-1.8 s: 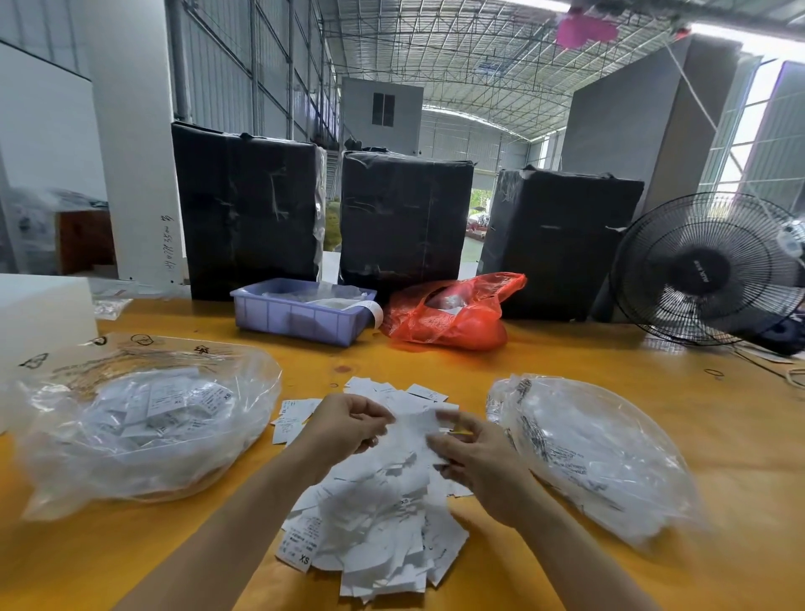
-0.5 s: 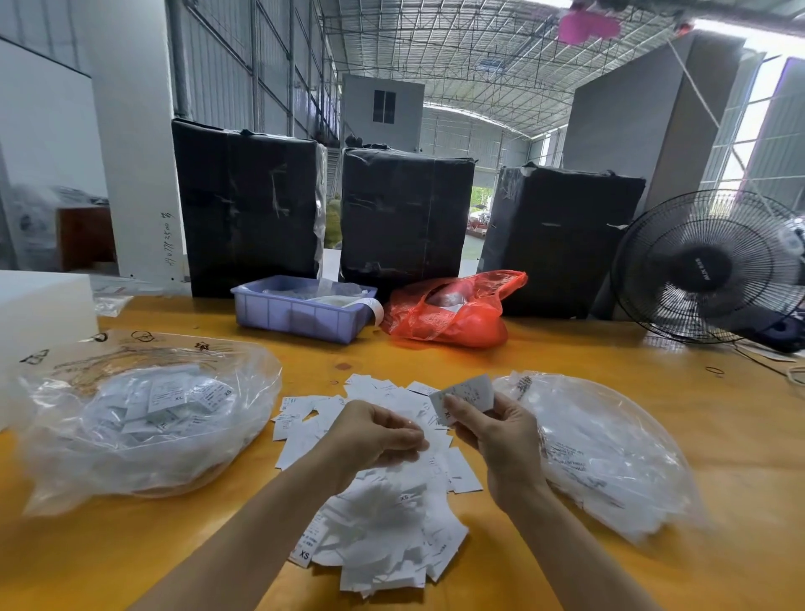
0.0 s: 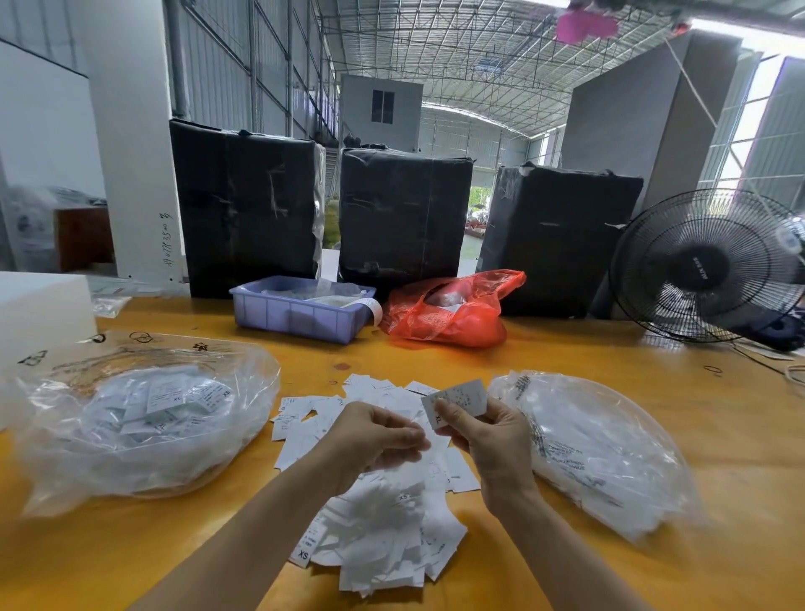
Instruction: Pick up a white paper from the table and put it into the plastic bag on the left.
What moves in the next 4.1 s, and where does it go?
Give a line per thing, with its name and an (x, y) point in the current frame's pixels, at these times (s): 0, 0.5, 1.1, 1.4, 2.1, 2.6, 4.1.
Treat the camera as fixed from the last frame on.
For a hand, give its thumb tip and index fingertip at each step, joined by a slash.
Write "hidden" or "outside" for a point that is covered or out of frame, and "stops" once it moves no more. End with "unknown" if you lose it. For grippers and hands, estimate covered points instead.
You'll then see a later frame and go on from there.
white paper label: (454, 402) (461, 401) (462, 399) (455, 404) (431, 421) (402, 453) hidden
small clear zip bag: (421, 451) (421, 451) (420, 449) (421, 449) (408, 440) (401, 455) hidden
left hand: (424, 434)/(424, 435) (421, 435)/(419, 430) (418, 432)/(419, 430) (419, 434)/(420, 431) (415, 411)/(422, 425) (414, 420)/(415, 425) (181, 373)/(158, 358)
right hand: (436, 402)/(442, 400) (444, 399)/(450, 399) (446, 395)/(451, 398) (438, 401)/(444, 403) (423, 414)/(423, 431) (419, 426)/(418, 424) (571, 429)/(583, 441)

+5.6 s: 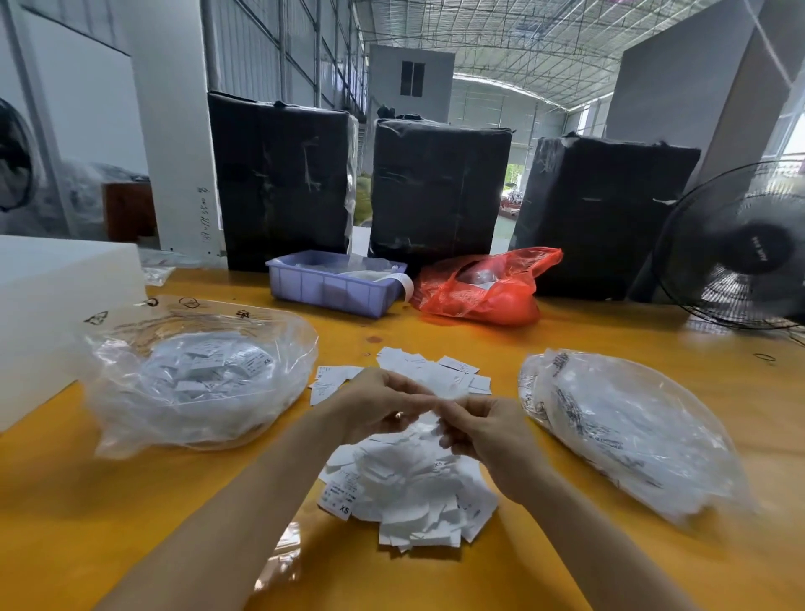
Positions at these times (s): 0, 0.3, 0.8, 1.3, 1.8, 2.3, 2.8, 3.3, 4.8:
white paper label: hidden hidden hidden hidden (464, 417) (485, 414) (494, 381) (490, 388) (442, 408)
small clear zip bag: (429, 420) (424, 387) (409, 389) (409, 395) (422, 408) (429, 418) (448, 425) (452, 425) (439, 413)
left hand: (436, 409)/(437, 406) (421, 373)/(421, 375) (415, 382)/(397, 370) (414, 388)/(408, 376) (429, 400)/(416, 384) (435, 413)/(423, 396) (456, 423)/(448, 402) (463, 422)/(453, 400) (455, 383)/(453, 389)
right hand: (437, 404)/(432, 418) (460, 384)/(456, 400) (448, 441)/(456, 434) (471, 410)/(478, 407) (472, 428)/(480, 382) (489, 414)/(499, 421) (478, 374)/(488, 380) (479, 375)/(488, 383) (455, 404)/(461, 389)

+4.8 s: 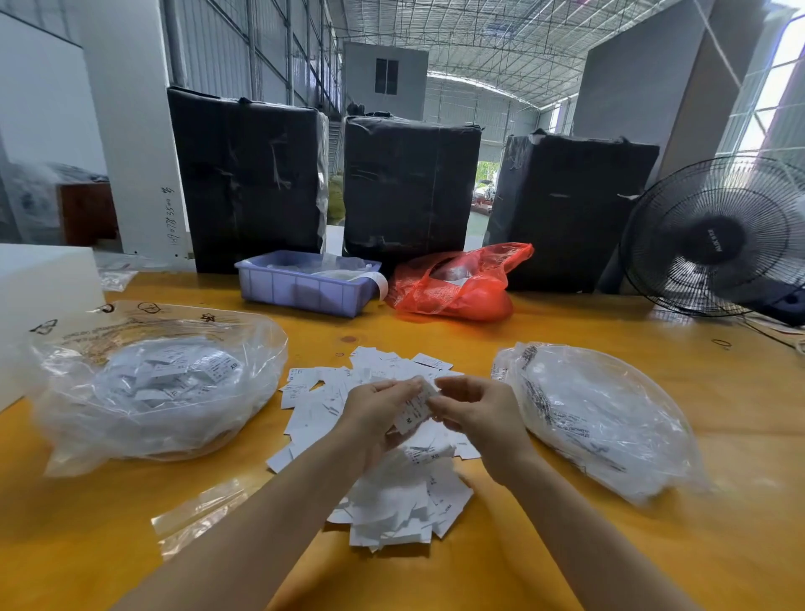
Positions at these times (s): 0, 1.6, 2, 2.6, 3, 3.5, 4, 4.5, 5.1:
white paper label: hidden hidden hidden hidden hidden hidden (448, 405) (440, 383) (434, 377)
small clear zip bag: (199, 515) (198, 522) (362, 402) (421, 391) (407, 414) (376, 385) (384, 405) (407, 423) (412, 426)
left hand: (425, 380)/(423, 386) (222, 507)/(214, 489) (387, 383)/(381, 391) (416, 349)/(430, 383) (429, 391)/(431, 387) (385, 373)/(379, 373) (394, 397)/(382, 388) (416, 421)/(406, 403) (423, 422)/(414, 408)
right hand: (425, 401)/(431, 386) (531, 367)/(521, 361) (404, 417)/(391, 362) (432, 371)/(433, 387) (420, 384)/(416, 404) (438, 408)/(437, 403) (457, 389)/(460, 417) (447, 384)/(446, 379) (440, 381)/(445, 380)

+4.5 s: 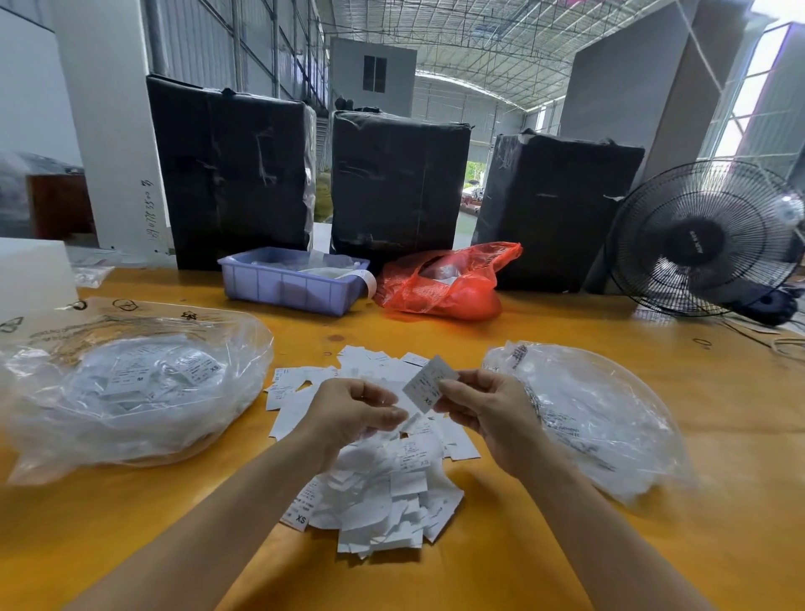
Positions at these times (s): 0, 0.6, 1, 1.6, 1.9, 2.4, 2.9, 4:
white paper label: (430, 383) (424, 377) (431, 368) (418, 393) (434, 369) (434, 366) (424, 379) (438, 379)
left hand: (406, 421)/(395, 403) (413, 423)/(404, 409) (413, 420)/(403, 404) (398, 400)/(394, 393) (401, 402)/(400, 396) (405, 406)/(404, 399) (400, 394)/(407, 392) (410, 401)/(421, 409)
right hand: (438, 384)/(437, 379) (431, 381)/(436, 380) (436, 372)/(443, 371) (425, 397)/(435, 398) (442, 375)/(448, 376) (441, 372)/(447, 373) (430, 388)/(436, 383) (424, 385)/(425, 375)

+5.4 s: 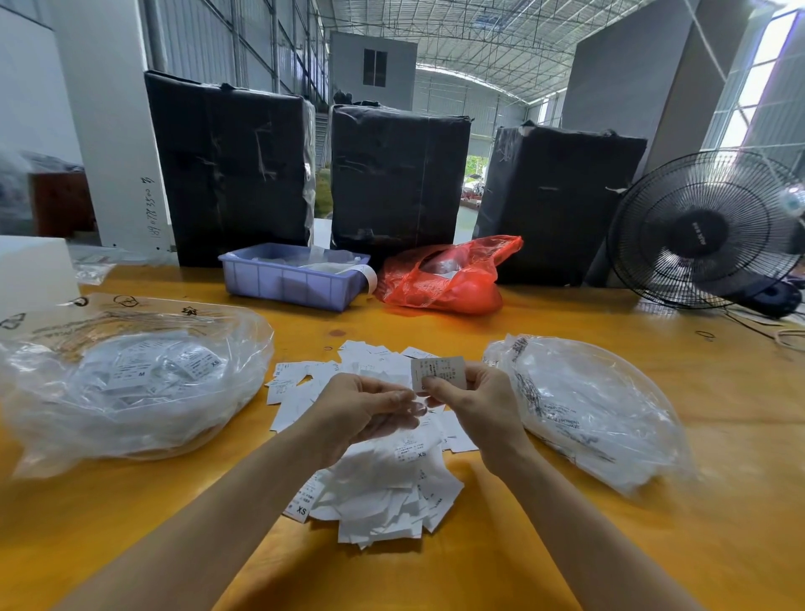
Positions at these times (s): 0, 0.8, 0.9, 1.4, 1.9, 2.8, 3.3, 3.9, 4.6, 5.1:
white paper label: (438, 373) (427, 391) (415, 396) (400, 388) (413, 391) (111, 360) stops
small clear zip bag: (411, 415) (410, 411) (408, 406) (399, 392) (412, 395) (111, 360) stops
small clear zip bag: hidden hidden hidden hidden hidden hidden (562, 349) (424, 405) (418, 412) (396, 392)
left hand: (412, 396)/(419, 396) (411, 393)/(419, 400) (412, 390)/(419, 398) (398, 357)/(410, 371) (403, 398)/(404, 400) (220, 333)/(191, 304) (389, 371)/(387, 361) (408, 404)/(404, 391) (422, 426)/(419, 414) (388, 368)/(389, 371)
right hand: (423, 379)/(424, 370) (416, 402)/(417, 385) (417, 389)/(410, 396) (397, 391)/(407, 354) (437, 371)/(430, 378) (572, 400)/(566, 410) (579, 337)/(576, 342) (431, 358)/(416, 386) (407, 390)/(421, 401) (409, 397)/(408, 403)

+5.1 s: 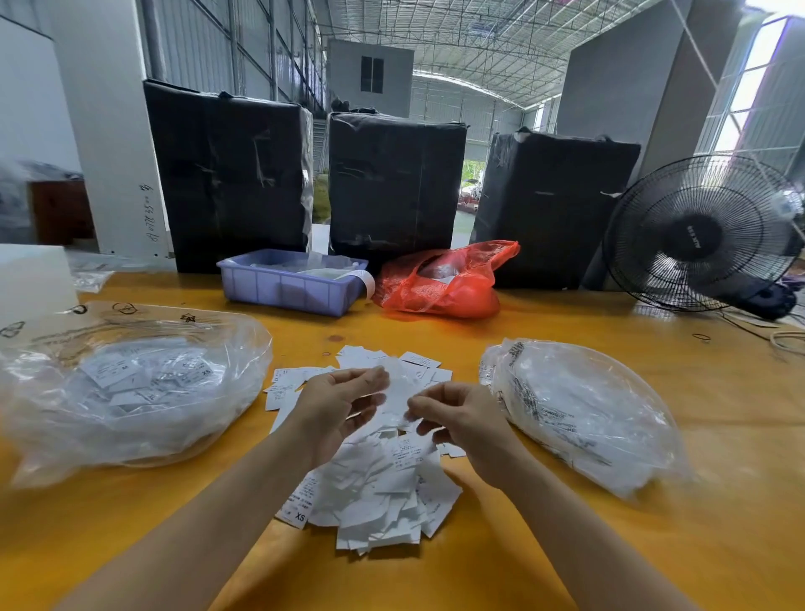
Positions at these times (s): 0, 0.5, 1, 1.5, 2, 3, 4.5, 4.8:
white paper label: hidden hidden hidden (425, 415) (425, 384) (426, 386) stops
small clear zip bag: (394, 397) (390, 390) (381, 400) (385, 409) (401, 421) (402, 421) (398, 414) (398, 413)
left hand: (386, 373)/(387, 376) (381, 378)/(378, 377) (382, 385)/(371, 379) (387, 398)/(375, 384) (404, 418)/(393, 393) (408, 412)/(398, 386) (404, 402)/(387, 379) (401, 396)/(387, 375)
right hand: (407, 402)/(406, 408) (443, 403)/(424, 388) (424, 422)/(419, 424) (414, 435)/(431, 424) (416, 390)/(420, 382) (420, 388)/(425, 386) (423, 390)/(433, 391) (426, 393)/(437, 394)

